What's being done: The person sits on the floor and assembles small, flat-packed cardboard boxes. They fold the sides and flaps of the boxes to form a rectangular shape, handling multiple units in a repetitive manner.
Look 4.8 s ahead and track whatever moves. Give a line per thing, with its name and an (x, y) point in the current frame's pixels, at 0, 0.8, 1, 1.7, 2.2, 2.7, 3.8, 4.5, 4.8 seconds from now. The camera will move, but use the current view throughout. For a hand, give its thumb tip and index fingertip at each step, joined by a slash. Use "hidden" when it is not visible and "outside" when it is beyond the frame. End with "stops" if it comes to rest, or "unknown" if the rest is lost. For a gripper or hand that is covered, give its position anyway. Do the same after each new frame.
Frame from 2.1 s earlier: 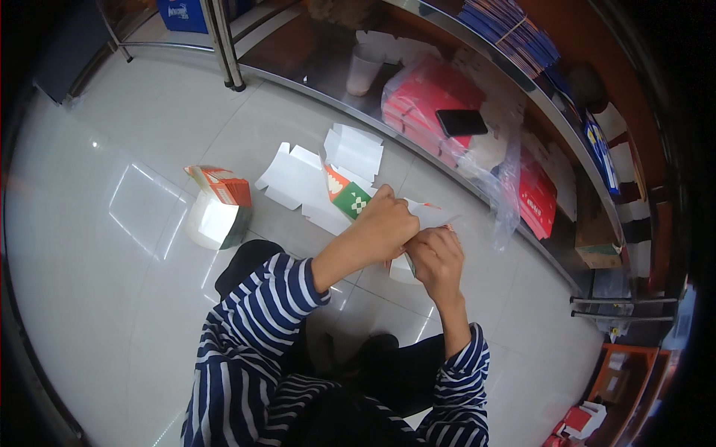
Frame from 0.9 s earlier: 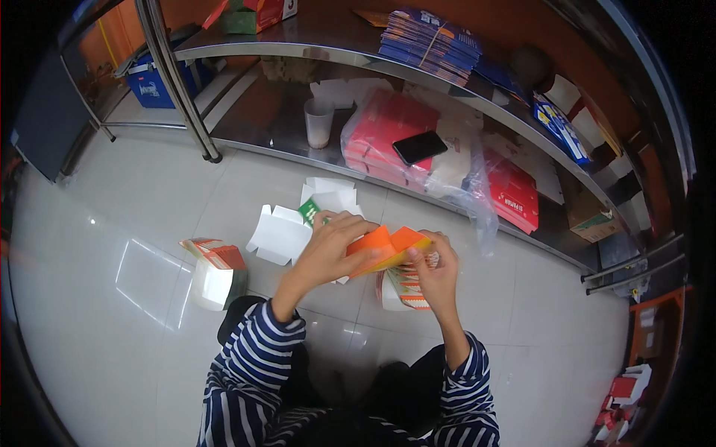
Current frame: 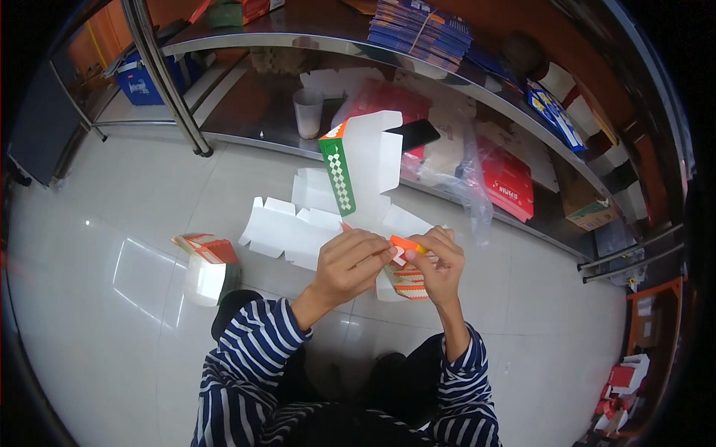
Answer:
orange, green and yellow cardboard food box: (375, 201) (378, 202) (377, 203) (374, 208) (381, 219) (371, 221) (395, 216) (384, 204) (379, 238)
left hand: (386, 258)/(391, 249) (384, 256)/(392, 247) (382, 254)/(391, 245) (385, 253)/(392, 248) (376, 236)/(378, 233) (341, 202)/(327, 175) (382, 266)/(388, 249) (353, 233)/(352, 220) (348, 222)/(351, 210)
right hand: (407, 254)/(407, 242) (406, 254)/(406, 242) (406, 254)/(406, 242) (397, 263)/(400, 253) (418, 238)/(443, 210) (410, 244)/(417, 226) (400, 264)/(401, 259) (406, 254)/(412, 227) (401, 259)/(400, 251)

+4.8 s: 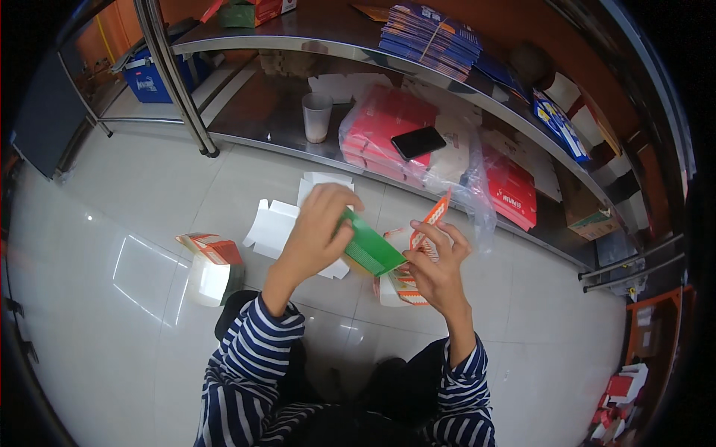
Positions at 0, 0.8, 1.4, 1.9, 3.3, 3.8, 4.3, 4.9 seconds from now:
orange, green and yellow cardboard food box: (386, 244) (400, 247) (408, 242) (416, 237) (395, 266) (392, 254) (381, 234) (377, 217)
left hand: (356, 227)/(359, 215) (385, 277)/(385, 265) (384, 270)/(389, 263) (384, 270)/(391, 248) (366, 271)/(385, 251) (360, 273)/(365, 268) (386, 253)/(390, 241) (394, 267)/(398, 261)
right hand: (407, 265)/(406, 257) (407, 259)/(407, 253) (407, 267)/(406, 260) (390, 278)/(400, 265) (434, 232)/(441, 214) (442, 237)/(455, 218) (427, 239)/(429, 227) (417, 261)/(408, 247)

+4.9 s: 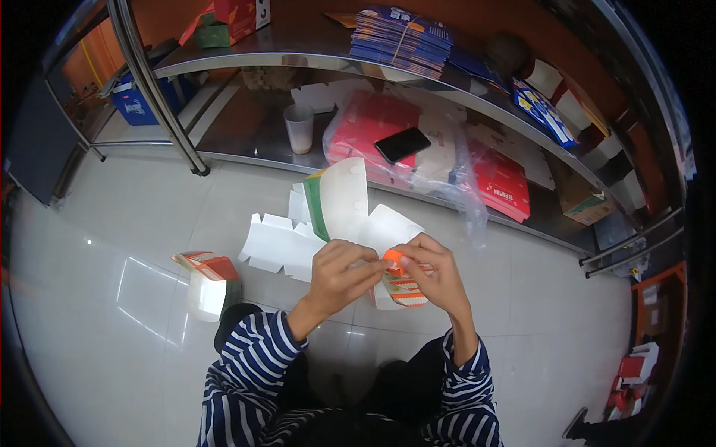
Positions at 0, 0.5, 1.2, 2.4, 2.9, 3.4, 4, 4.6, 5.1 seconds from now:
orange, green and yellow cardboard food box: (360, 223) (364, 218) (352, 215) (372, 281) (486, 313) (434, 311) (400, 287) (401, 286) (415, 320)
orange, green and yellow cardboard food box: (285, 247) (285, 247) (285, 247) (285, 247) (285, 247) (285, 247) (285, 247) (296, 247) (317, 223)
nested stack of folded boxes: (402, 286) (402, 286) (402, 286) (402, 286) (402, 286) (413, 270) (411, 266) (402, 264) (413, 320)
left hand: (381, 271)/(384, 265) (387, 274)/(385, 270) (382, 262)/(380, 234) (375, 242)/(373, 231) (416, 321)/(429, 274) (429, 264)/(420, 253) (420, 263)/(422, 252) (336, 282)/(336, 275) (361, 193)/(361, 189)
right hand: (405, 264)/(394, 251) (405, 274)/(396, 260) (398, 263)/(395, 250) (419, 256)/(415, 245) (517, 314)/(518, 308) (455, 307)/(456, 300) (389, 295)/(392, 281) (383, 302)/(383, 289) (399, 239)/(402, 208)

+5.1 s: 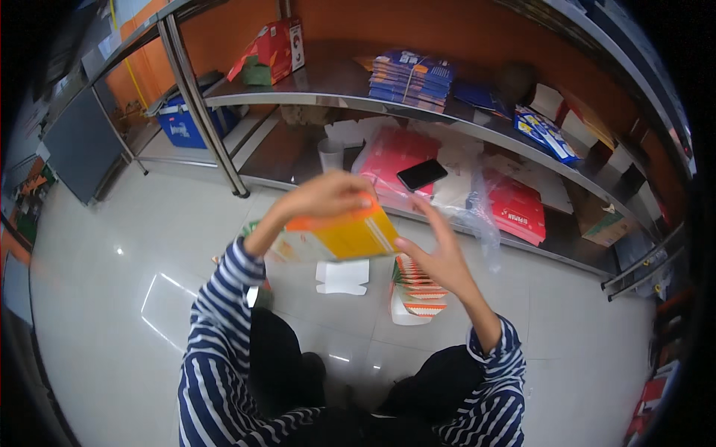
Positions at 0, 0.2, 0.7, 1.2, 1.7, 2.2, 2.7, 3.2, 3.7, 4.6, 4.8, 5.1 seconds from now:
orange, green and yellow cardboard food box: (336, 232) (357, 265) (368, 268) (350, 262) (352, 257) (352, 250) (379, 270) (381, 271) (363, 258) (376, 287) (359, 280) (356, 279)
left hand: (370, 207)/(371, 204) (373, 242)/(370, 228) (382, 264)/(382, 258) (373, 284)/(374, 276) (379, 282)/(378, 272) (376, 277)/(380, 270) (383, 270)/(392, 258) (380, 268)/(389, 259) (374, 286)/(383, 280) (372, 298)/(372, 278) (376, 290)/(370, 272) (374, 279)/(369, 268)
right hand: (399, 241)/(402, 217) (400, 235)/(397, 229) (423, 248)/(421, 244) (400, 275)/(396, 267) (390, 284)/(392, 267) (391, 284)/(391, 269) (393, 275)/(392, 267) (394, 270)/(394, 260) (393, 281)/(389, 281) (382, 279)/(376, 280) (384, 278)/(381, 273) (382, 273)/(383, 269)

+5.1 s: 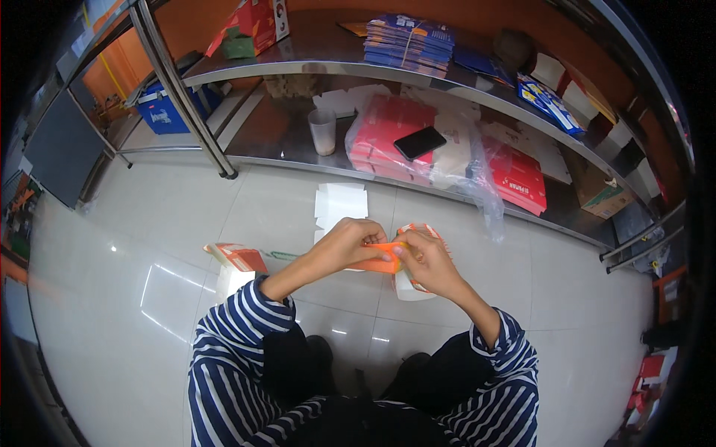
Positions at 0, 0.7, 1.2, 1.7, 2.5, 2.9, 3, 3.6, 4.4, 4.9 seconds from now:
orange, green and yellow cardboard food box: (371, 259) (386, 215) (373, 227) (369, 221) (385, 217) (375, 223) (390, 218) (390, 246) (383, 257) (380, 272)
left hand: (387, 257)/(380, 245) (377, 229)/(381, 217) (363, 215)/(361, 204) (356, 221)/(360, 210) (365, 234)/(371, 215) (368, 215)/(366, 201) (364, 210)/(363, 197) (379, 227)/(367, 204) (380, 260)/(387, 237) (379, 287)/(387, 268)
right hand: (395, 250)/(395, 245) (384, 226)/(388, 219) (384, 225)/(385, 222) (385, 230)/(387, 231) (389, 242)/(383, 231) (416, 244)/(413, 215) (427, 233)/(439, 199) (413, 243)/(434, 212) (408, 273)/(416, 266) (404, 291)/(407, 298)

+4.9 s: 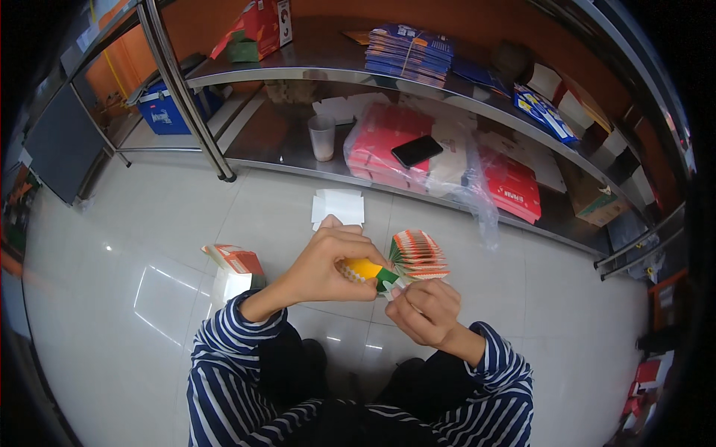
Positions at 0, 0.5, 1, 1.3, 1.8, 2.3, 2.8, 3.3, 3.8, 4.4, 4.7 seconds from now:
orange, green and yellow cardboard food box: (373, 275) (371, 278) (364, 280) (383, 286) (385, 277) (389, 270) (389, 279) (394, 278) (400, 289) (386, 287) (394, 289)
left hand: (372, 290)/(379, 271) (373, 291)/(383, 276) (369, 296)/(386, 276) (370, 288)/(377, 269) (365, 257)/(371, 227) (370, 271)/(375, 258) (376, 296)/(390, 288) (376, 294)/(392, 290) (377, 296)/(390, 289) (354, 294)/(362, 260) (354, 308)/(366, 265)
right hand: (395, 294)/(399, 300) (388, 294)/(391, 301) (387, 290)/(391, 290) (385, 269)/(390, 248) (403, 291)/(400, 276) (407, 265)/(408, 262) (400, 287)/(398, 283) (406, 288)/(402, 287) (394, 294)/(395, 291) (363, 308)/(369, 292) (373, 310)/(378, 295)

